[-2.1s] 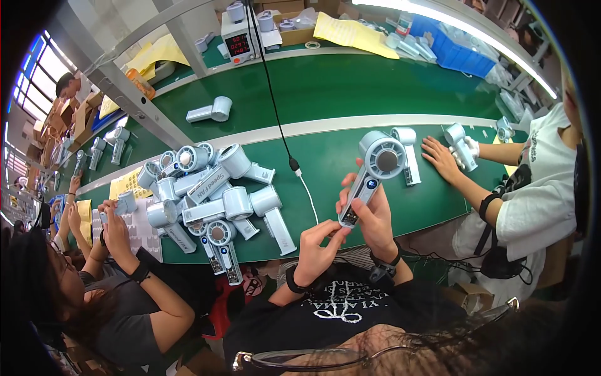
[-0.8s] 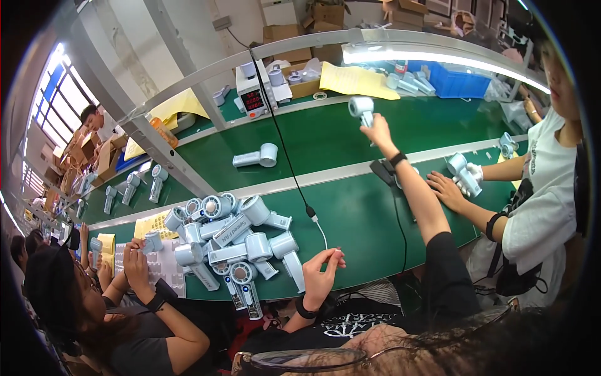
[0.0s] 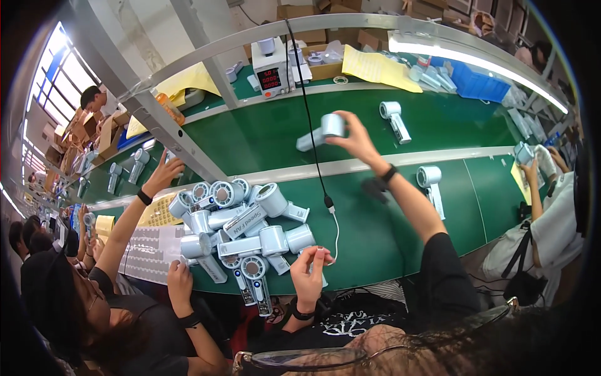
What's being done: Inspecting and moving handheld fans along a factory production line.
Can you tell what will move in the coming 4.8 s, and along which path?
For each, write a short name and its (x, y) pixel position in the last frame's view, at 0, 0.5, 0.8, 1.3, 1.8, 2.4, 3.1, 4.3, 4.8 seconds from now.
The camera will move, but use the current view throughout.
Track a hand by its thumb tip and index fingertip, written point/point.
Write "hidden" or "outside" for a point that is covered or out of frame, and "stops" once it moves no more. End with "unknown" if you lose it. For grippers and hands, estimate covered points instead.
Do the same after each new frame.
light blue handheld fan: (322, 132) (411, 225) (390, 223) (398, 223) (394, 228) (400, 226) (398, 229) (399, 123) (419, 130)
light blue handheld fan: hidden (226, 152) (226, 152) (226, 152) (226, 152) (226, 152) (226, 152) (226, 152) (295, 140)
white charging cable: (337, 233) (346, 230) (348, 222) (342, 238) (337, 239) (333, 240) (333, 240) (331, 234) (329, 234)
left hand: (324, 250)/(330, 251) (366, 262)/(372, 263) (371, 264)/(368, 259) (357, 270)/(359, 268) (365, 265)/(366, 263) (358, 266)/(360, 266) (358, 273)/(361, 273) (344, 257)/(341, 255) (342, 259)/(339, 257)
right hand: (330, 142)/(337, 112) (426, 224)/(424, 186) (397, 237)/(411, 199) (395, 233)/(397, 203) (392, 236)/(399, 204) (385, 248)/(421, 199) (381, 250)/(420, 196) (375, 130)/(395, 111) (295, 141)/(293, 126)

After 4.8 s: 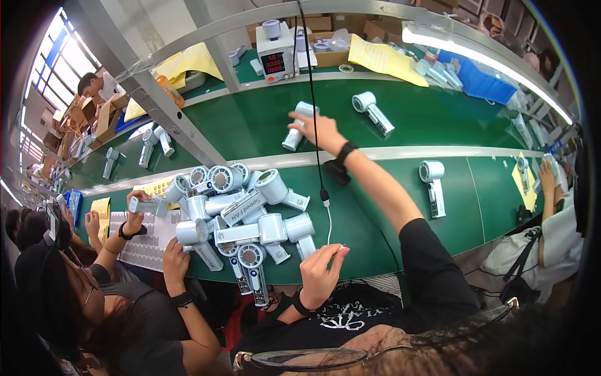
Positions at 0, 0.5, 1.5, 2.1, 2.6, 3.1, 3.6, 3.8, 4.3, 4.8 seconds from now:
light blue handheld fan: (299, 125) (340, 139) (390, 214) (402, 212) (400, 218) (401, 220) (414, 173) (402, 110) (388, 126) (388, 126)
light blue handheld fan: (255, 198) (255, 198) (255, 198) (255, 198) (255, 198) (255, 198) (255, 198) (255, 198) (255, 198) (322, 162)
white charging cable: (330, 224) (330, 224) (333, 231) (330, 230) (330, 230) (330, 230) (323, 227) (329, 219) (277, 285) (295, 298)
left hand: (341, 250)/(338, 248) (345, 250)/(348, 249) (366, 257)/(365, 252) (360, 258)/(362, 256) (361, 264)/(361, 257) (359, 265)/(360, 257) (351, 252)/(350, 245) (338, 252)/(335, 246) (212, 312)/(228, 305) (230, 330)/(250, 324)
right hand: (298, 126)/(296, 111) (337, 138)/(342, 117) (373, 226)/(388, 196) (368, 237)/(427, 206) (364, 244)/(424, 199) (377, 243)/(432, 201) (402, 170)/(435, 150) (394, 106)/(410, 80) (329, 154)/(326, 132) (329, 162)/(341, 132)

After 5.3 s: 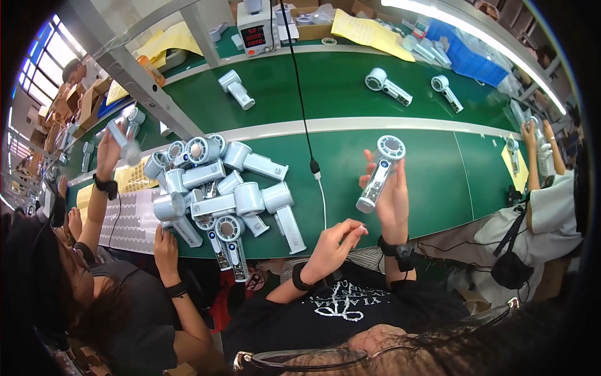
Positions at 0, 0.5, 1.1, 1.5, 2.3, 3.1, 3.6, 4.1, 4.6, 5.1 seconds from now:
light blue handheld fan: (381, 172) (376, 180) (382, 181) (380, 182) (382, 176) (353, 144) (385, 70) stops
light blue handheld fan: (237, 89) (237, 89) (237, 89) (237, 89) (237, 89) (237, 89) (237, 89) (344, 85) (369, 164) (367, 172)
white charging cable: (323, 200) (324, 202) (313, 202) (313, 201) (318, 200) (312, 188) (312, 191) (313, 193) (332, 195) (325, 200)
left hand: (357, 230)/(360, 232) (353, 230)/(358, 234) (345, 230)/(349, 235) (345, 230)/(349, 233) (342, 233)/(346, 235) (332, 214)/(334, 213) (324, 216)/(326, 213) (339, 214)/(344, 212) (359, 227)/(364, 227) (352, 230)/(359, 231)
right hand: (397, 166)/(391, 146) (376, 190)/(388, 152) (367, 191)/(399, 152) (370, 186)/(398, 154) (361, 195)/(405, 156) (350, 153)/(382, 118) (345, 77)/(352, 55) (355, 95)/(336, 94) (365, 187)/(350, 159) (366, 187)/(352, 166)

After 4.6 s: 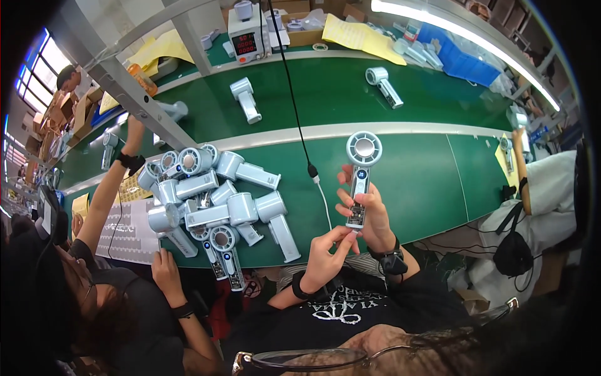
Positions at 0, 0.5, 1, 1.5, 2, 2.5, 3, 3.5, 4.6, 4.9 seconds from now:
light blue handheld fan: (361, 177) (358, 186) (369, 191) (377, 190) (374, 190) (362, 174) (355, 72) (397, 88) stops
light blue handheld fan: (246, 100) (246, 100) (246, 100) (246, 100) (246, 100) (246, 100) (246, 100) (367, 84) (377, 193) (381, 196)
white charging cable: (325, 203) (318, 209) (317, 211) (318, 208) (317, 206) (312, 199) (309, 198) (313, 197) (318, 208) (320, 209)
left hand: (353, 235)/(358, 234) (346, 238)/(353, 239) (347, 241)/(352, 241) (357, 243)/(354, 241) (355, 244)/(349, 245) (331, 228)/(328, 235) (316, 224)/(318, 231) (327, 226)/(330, 232) (343, 236)/(348, 246) (346, 240)/(350, 249)
right hand: (358, 196)/(343, 167) (359, 195)/(345, 173) (356, 207)/(354, 176) (368, 211)/(360, 177) (361, 210)/(363, 174) (368, 180)/(367, 161) (341, 88)/(353, 72) (360, 94)/(345, 91) (354, 209)/(358, 181) (355, 221)/(362, 184)

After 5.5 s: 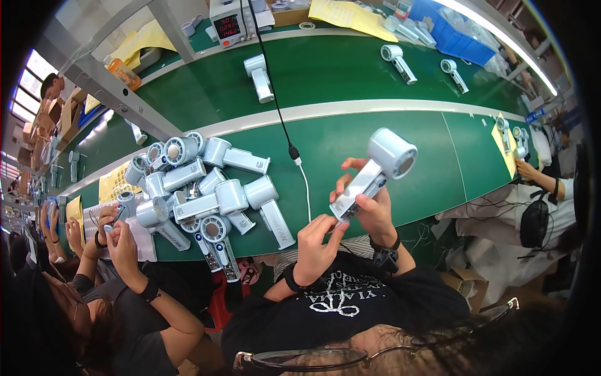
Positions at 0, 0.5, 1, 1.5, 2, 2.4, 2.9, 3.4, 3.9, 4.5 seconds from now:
light blue handheld fan: (375, 172) (374, 168) (375, 160) (363, 39) (380, 55) stops
light blue handheld fan: (259, 77) (259, 77) (259, 77) (259, 77) (313, 47) (373, 87) (372, 165) (378, 171) (377, 170) (381, 164)
left hand: (345, 226)/(339, 226) (343, 219)/(336, 224) (340, 212)/(338, 221) (334, 207)/(332, 213) (320, 209)/(319, 215) (332, 212)/(331, 220) (351, 226)/(352, 231) (345, 223)/(346, 230) (345, 224)/(348, 230) (338, 221)/(339, 227)
right hand: (356, 198)/(351, 160) (351, 190)/(356, 154) (354, 182)/(360, 152) (364, 66)/(378, 52) (309, 76)/(321, 59) (369, 116)/(344, 105) (365, 183)/(349, 158) (356, 187)/(354, 162) (348, 192)/(348, 158) (345, 187)/(349, 154)

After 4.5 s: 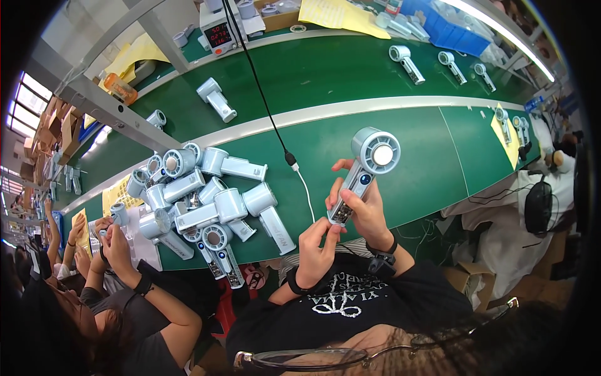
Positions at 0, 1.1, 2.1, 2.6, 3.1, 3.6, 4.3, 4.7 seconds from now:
light blue handheld fan: (364, 174) (370, 51) (349, 58) stops
light blue handheld fan: (217, 100) (217, 100) (334, 92) (355, 162) (357, 169) (364, 172) stops
left hand: (337, 225)/(338, 231) (326, 220)/(324, 225) (318, 215)/(320, 221) (345, 219)/(349, 224) (339, 223)/(341, 230) (333, 220)/(339, 228) (338, 222)/(340, 226) (340, 224)/(340, 222)
right hand: (341, 191)/(344, 157) (362, 66)/(373, 54) (337, 103)/(320, 93) (361, 179)/(341, 154) (346, 190)/(340, 157) (340, 196)/(345, 157) (338, 198)/(345, 154) (337, 198)/(350, 153)

